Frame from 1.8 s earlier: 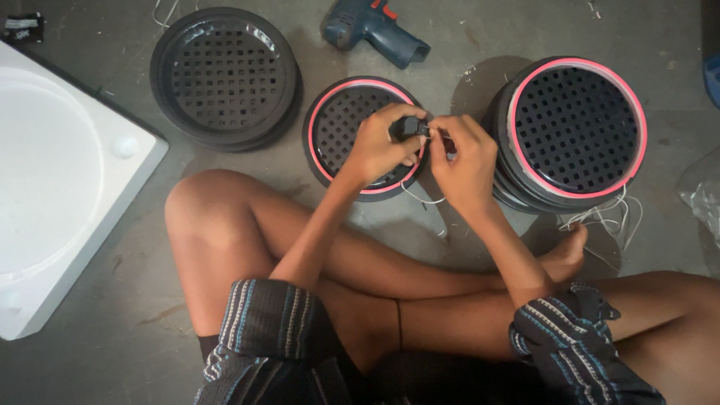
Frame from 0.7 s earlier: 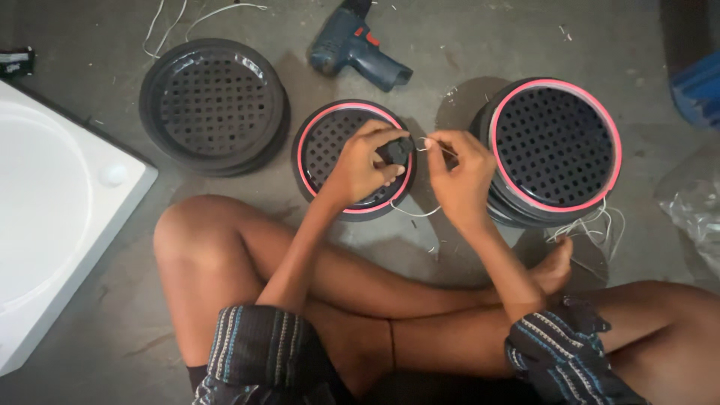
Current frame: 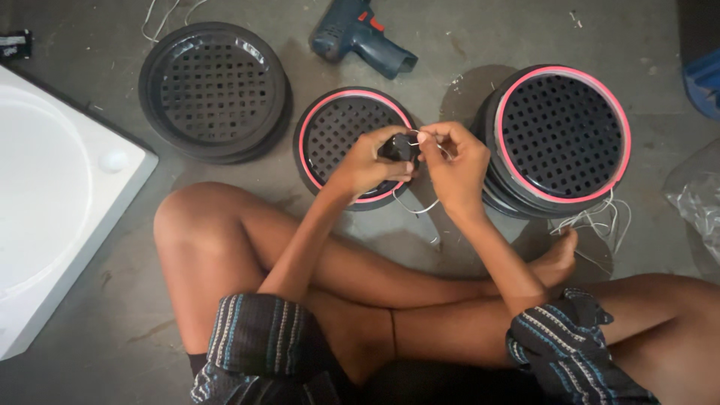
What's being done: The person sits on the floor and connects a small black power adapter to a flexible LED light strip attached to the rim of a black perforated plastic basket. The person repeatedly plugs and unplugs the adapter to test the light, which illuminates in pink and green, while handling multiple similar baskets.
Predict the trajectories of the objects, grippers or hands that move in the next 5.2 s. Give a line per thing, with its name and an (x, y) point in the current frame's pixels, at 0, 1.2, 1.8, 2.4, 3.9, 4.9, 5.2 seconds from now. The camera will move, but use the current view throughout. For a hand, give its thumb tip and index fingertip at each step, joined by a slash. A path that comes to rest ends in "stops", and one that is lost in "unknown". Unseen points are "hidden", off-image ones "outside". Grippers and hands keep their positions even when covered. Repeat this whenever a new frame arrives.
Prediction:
left hand: (411, 170)/(416, 139) (407, 166)/(412, 129) (406, 148)/(414, 131) (406, 145)/(412, 128) (402, 152)/(412, 129) stops

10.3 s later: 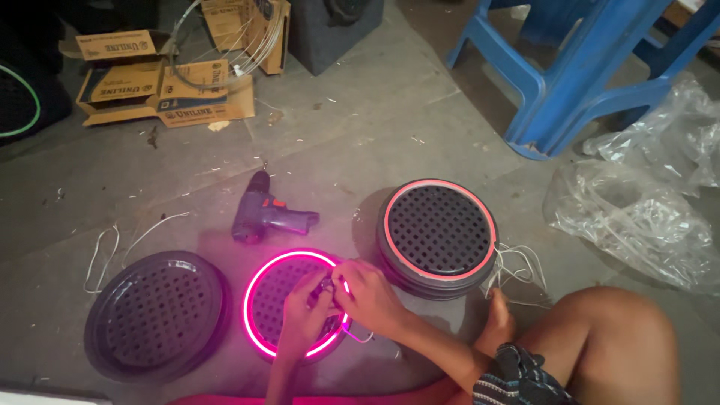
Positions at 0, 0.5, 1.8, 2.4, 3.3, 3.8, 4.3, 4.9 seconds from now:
small black power adapter: (323, 287) (321, 285) (314, 275) (249, 329) hidden hidden (87, 362) hidden
black perforated basket with pink LED rim: (297, 305) (297, 305) (297, 305) (297, 305) (228, 266) (76, 304) (33, 284) (129, 299)
left hand: (329, 288)/(331, 270) (327, 287)/(329, 271) (326, 285)/(318, 262) (230, 285)/(227, 308) (193, 280)/(209, 279) (71, 352)/(65, 363) (106, 332)/(56, 351) (155, 311)/(114, 334)
right hand: (337, 284)/(339, 274) (335, 283)/(337, 274) (339, 259)/(342, 258) (350, 274)/(356, 268) (282, 256)/(270, 237) (170, 256)/(143, 253) (143, 209)/(133, 191) (198, 250)/(191, 232)

